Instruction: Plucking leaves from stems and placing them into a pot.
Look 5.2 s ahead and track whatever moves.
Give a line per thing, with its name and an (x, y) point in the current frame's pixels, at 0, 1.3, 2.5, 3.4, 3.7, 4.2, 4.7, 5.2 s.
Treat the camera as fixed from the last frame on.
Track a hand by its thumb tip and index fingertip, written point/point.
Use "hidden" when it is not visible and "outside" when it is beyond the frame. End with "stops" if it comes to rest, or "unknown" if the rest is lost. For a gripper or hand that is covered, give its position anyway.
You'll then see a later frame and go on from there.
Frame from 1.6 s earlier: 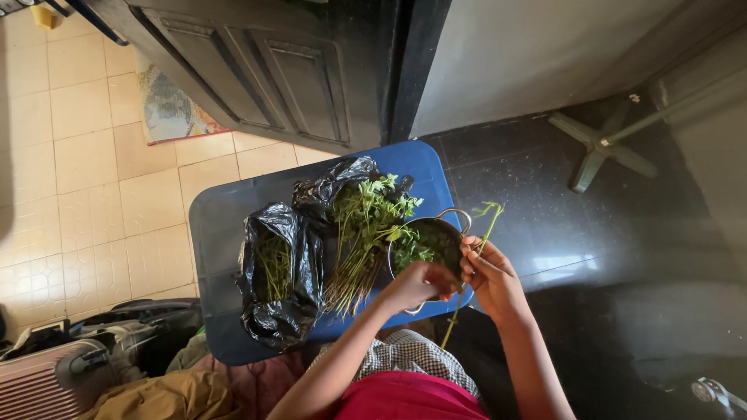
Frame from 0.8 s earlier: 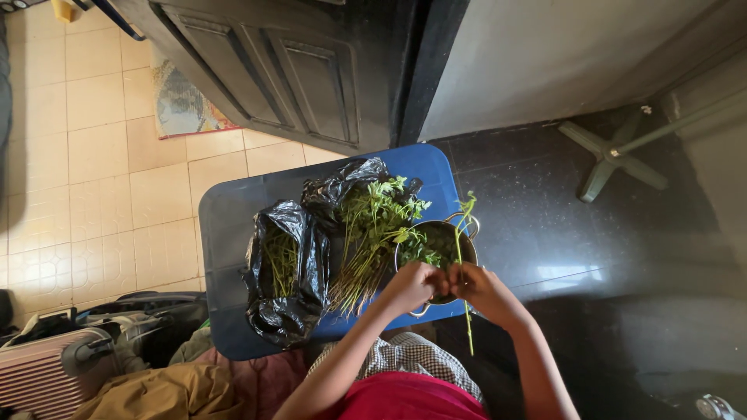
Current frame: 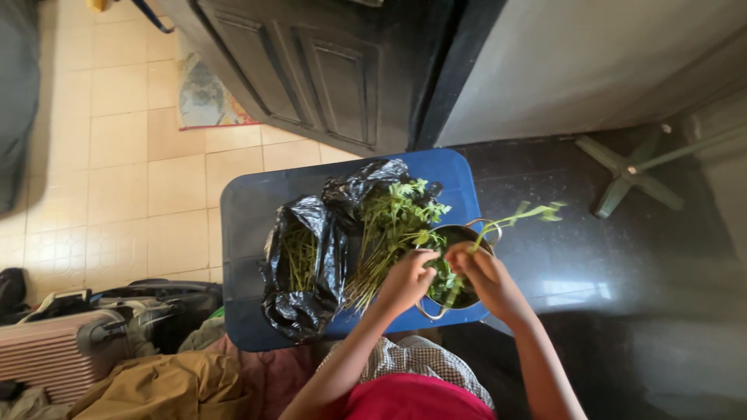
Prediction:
thin green stem with few leaves: (473, 247) (314, 250) hidden hidden hidden hidden hidden hidden
long leafy green stem: hidden hidden hidden (395, 228) (417, 228) (406, 236) (405, 245) (392, 236)
black plastic bag of bare stems: (303, 268) (258, 265) (278, 259) (302, 256) stops
left hand: (432, 270)/(436, 255) (286, 331)/(288, 327) (286, 252)/(287, 254) (392, 243)/(388, 233) (397, 243)/(399, 227) (387, 260)/(388, 251) (396, 278)/(397, 271) (386, 250)/(386, 263)
right hand: (459, 257)/(447, 258) (304, 274)/(308, 267) (287, 210)/(285, 201) (427, 234)/(425, 221) (450, 240)/(449, 223) (430, 225)/(433, 220) (426, 209)/(424, 208) (420, 220)/(415, 218)

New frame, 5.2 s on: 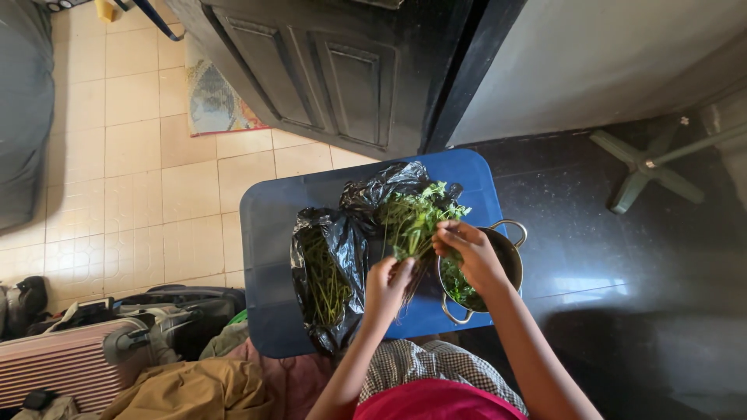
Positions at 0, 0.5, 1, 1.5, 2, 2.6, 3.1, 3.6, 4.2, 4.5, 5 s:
long leafy green stem: (416, 247) (402, 264) (388, 251) (370, 273) (392, 273) (401, 302) (398, 262) (390, 263) (412, 264) (413, 268) (420, 265)
left hand: (411, 262)/(411, 275) (396, 278)/(404, 284) (369, 273)/(372, 289) (368, 283)/(355, 299) (404, 279)/(403, 273) (408, 287)/(410, 292) (398, 277)/(402, 256) (406, 278)/(405, 266) (418, 293)/(415, 255) (415, 297)/(421, 262) (411, 297)/(418, 275)
right hand: (444, 231)/(439, 229) (411, 255)/(400, 231) (425, 225)/(417, 226) (406, 258)/(398, 236) (402, 263)/(398, 261) (433, 239)/(421, 238) (451, 273)/(447, 259) (413, 298)/(415, 285) (424, 279)/(422, 275) (445, 267)/(439, 262) (466, 268)/(460, 252)

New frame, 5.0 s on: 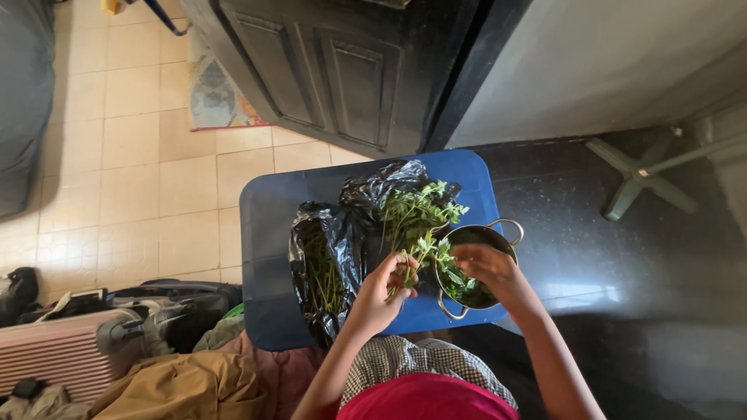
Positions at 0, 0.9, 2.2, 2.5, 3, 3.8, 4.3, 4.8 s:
long leafy green stem: (418, 259) (413, 262) (414, 284) (416, 285) (410, 283) (408, 272) (426, 286) (410, 271)
left hand: (409, 290)/(416, 269) (404, 281)/(404, 271) (398, 265)/(405, 273) (397, 264)/(403, 269) (395, 271)/(401, 273) (396, 276)/(405, 262) (399, 256)/(403, 270) (376, 248)/(384, 258)
right hand: (463, 264)/(458, 249) (416, 266)/(421, 267) (469, 260)/(465, 254) (433, 263)/(427, 241) (421, 258)/(415, 253) (416, 264)/(411, 261) (451, 253)/(446, 251) (433, 255)/(417, 252)

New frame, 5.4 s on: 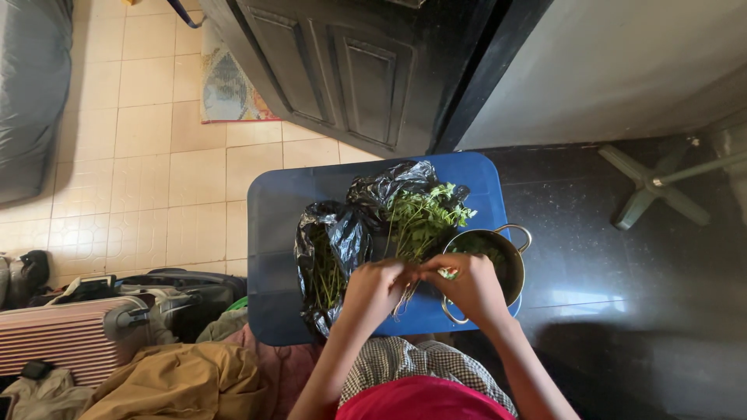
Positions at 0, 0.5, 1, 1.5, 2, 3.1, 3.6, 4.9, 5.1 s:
long leafy green stem: (414, 275) (425, 284) (419, 278) (416, 280) (420, 280) (389, 255) (389, 270) (436, 269) (434, 275)
left hand: (406, 278)/(415, 277) (404, 272)/(412, 275) (405, 273)/(411, 274) (408, 283)/(417, 281) (405, 268)/(409, 273) (373, 259)/(375, 263) (418, 261)/(420, 266) (441, 275)/(440, 287) (436, 278)/(440, 280)
right hand: (424, 276)/(423, 267) (457, 259)/(449, 256) (430, 288)/(423, 272) (428, 277)/(425, 264) (463, 264)/(457, 261) (430, 252)/(422, 246) (427, 254)/(424, 239) (442, 270)/(435, 261) (443, 274)/(439, 267)

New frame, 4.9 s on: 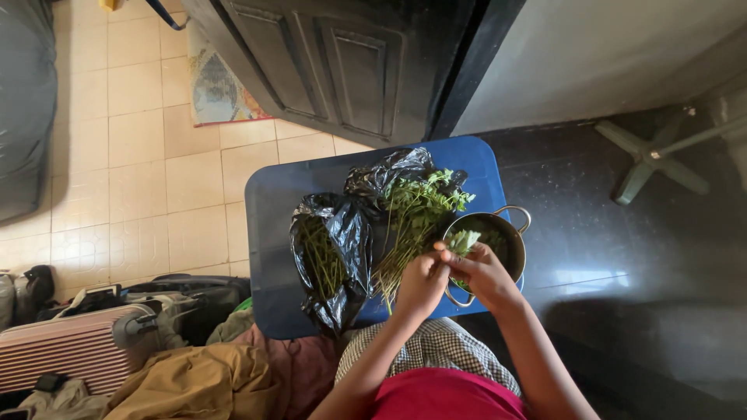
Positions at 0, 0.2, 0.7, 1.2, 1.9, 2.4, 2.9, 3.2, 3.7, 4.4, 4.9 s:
long leafy green stem: (441, 253) (440, 259) (429, 277) (389, 263) (385, 284) (333, 310) (314, 277) (323, 279) hidden hidden hidden
leafy green stem: hidden hidden hidden hidden hidden hidden hidden hidden hidden (403, 215) (455, 225)
black plastic bag of bare stems: (331, 260) (331, 260) (331, 260) (331, 260) (331, 260) (331, 260) (321, 259) (325, 255) (312, 254) (324, 261) (324, 261)
left hand: (447, 260)/(446, 271) (442, 262)/(445, 264) (445, 262)/(443, 273) (378, 217)/(384, 227) (355, 249)/(363, 248) (297, 274)/(302, 265) (323, 318)/(321, 314) (337, 319)/(333, 327) (345, 281)/(343, 282) (395, 231)/(397, 228) (440, 266)/(440, 254)
right hand: (448, 254)/(439, 246) (449, 258)/(444, 252) (475, 248)/(467, 254) (452, 265)/(458, 247) (417, 283)/(409, 290) (348, 324)/(356, 329) (316, 264)/(315, 273) (325, 258)/(331, 260) (354, 262)/(353, 255) (436, 258)/(430, 250) (468, 231)/(449, 232)

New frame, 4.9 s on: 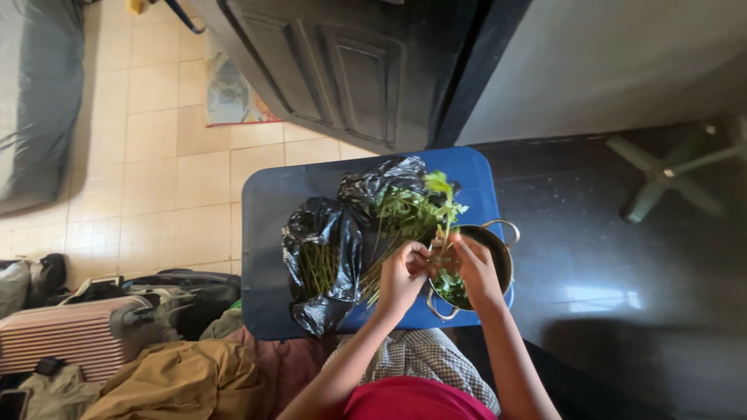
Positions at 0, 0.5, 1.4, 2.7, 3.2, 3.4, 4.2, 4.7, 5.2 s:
leafy green stem: (445, 229) (440, 240) (426, 241) (444, 241) (437, 238) (434, 238) (423, 239) (422, 237) (435, 243)
left hand: (429, 270)/(428, 257) (448, 261)/(445, 258) (425, 257)/(430, 257) (423, 266)/(440, 244) (424, 252)/(437, 248) (423, 255)/(436, 256) (409, 258)/(421, 258) (409, 255)/(420, 257) (423, 261)/(433, 263)
right hand: (457, 235)/(439, 236) (451, 249)/(442, 247) (453, 256)/(447, 249) (449, 257)/(446, 254) (474, 265)/(476, 250) (456, 276)/(451, 263) (452, 273)/(438, 244) (467, 267)/(461, 232) (446, 260)/(459, 233)

